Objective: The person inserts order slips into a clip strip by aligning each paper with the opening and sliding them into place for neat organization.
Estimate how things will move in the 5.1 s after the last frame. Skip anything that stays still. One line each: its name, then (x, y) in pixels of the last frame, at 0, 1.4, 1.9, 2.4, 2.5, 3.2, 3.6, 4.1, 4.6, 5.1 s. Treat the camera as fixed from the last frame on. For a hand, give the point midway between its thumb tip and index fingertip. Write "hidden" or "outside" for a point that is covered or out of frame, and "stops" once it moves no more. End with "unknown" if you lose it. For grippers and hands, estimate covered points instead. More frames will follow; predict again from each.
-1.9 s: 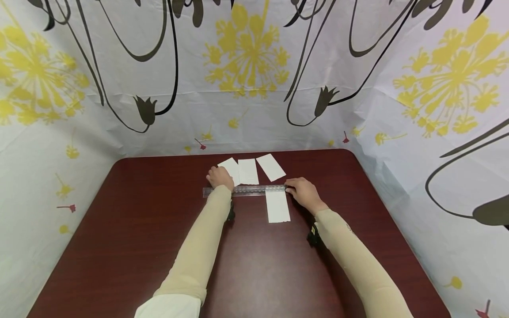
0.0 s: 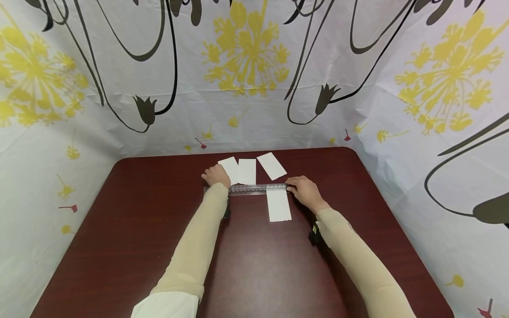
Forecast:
white paper order slip: (230, 170) (229, 170) (232, 170) (231, 171) (230, 171) (228, 168) (225, 164) (221, 161) (217, 165) (202, 170)
left hand: (226, 174) (228, 171) (226, 172) (225, 170) (225, 171) (223, 166) (217, 162) (216, 158) (211, 163) (197, 169)

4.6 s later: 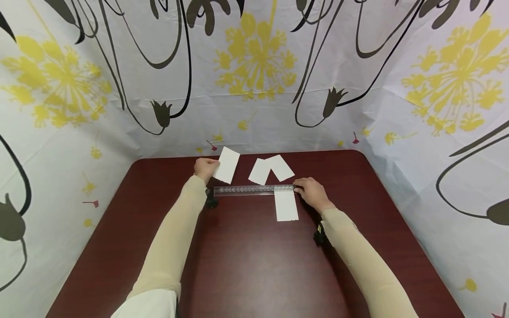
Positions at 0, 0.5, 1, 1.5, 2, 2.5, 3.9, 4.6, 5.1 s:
white paper order slip: (227, 165) (213, 170) (203, 178) (199, 188) (197, 196) (201, 203) (209, 204) stops
left hand: (222, 163) (209, 169) (197, 177) (193, 187) (192, 195) (196, 202) (204, 202) (204, 202) (209, 191)

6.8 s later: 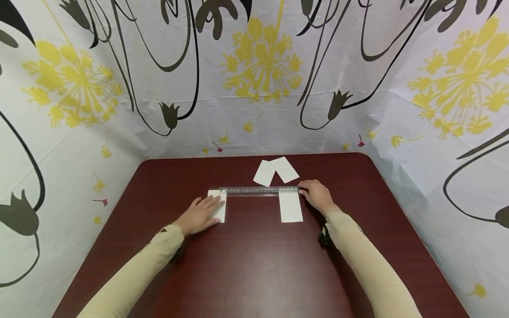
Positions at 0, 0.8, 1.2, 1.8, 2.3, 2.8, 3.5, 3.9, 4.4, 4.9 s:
white paper order slip: (216, 206) (218, 206) (219, 206) (220, 206) hidden hidden (224, 206) (226, 206) stops

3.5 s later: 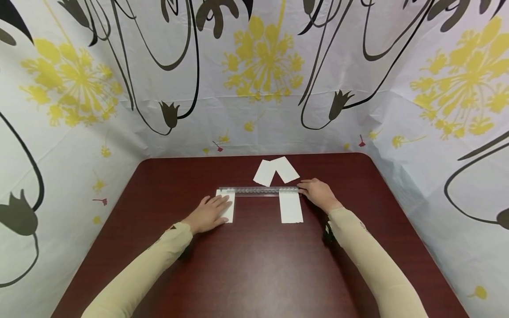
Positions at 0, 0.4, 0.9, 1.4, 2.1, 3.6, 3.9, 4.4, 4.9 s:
white paper order slip: (224, 206) (226, 206) (227, 206) (230, 206) (233, 205) hidden hidden (243, 206) (246, 205)

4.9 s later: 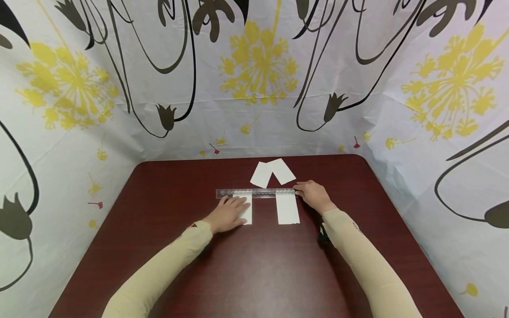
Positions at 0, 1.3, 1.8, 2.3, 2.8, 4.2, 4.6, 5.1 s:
white paper order slip: (243, 207) (245, 206) (246, 207) (250, 207) (250, 206) (253, 206) stops
left hand: (253, 212) (258, 211) (258, 212) (261, 212) (261, 212) (265, 212) stops

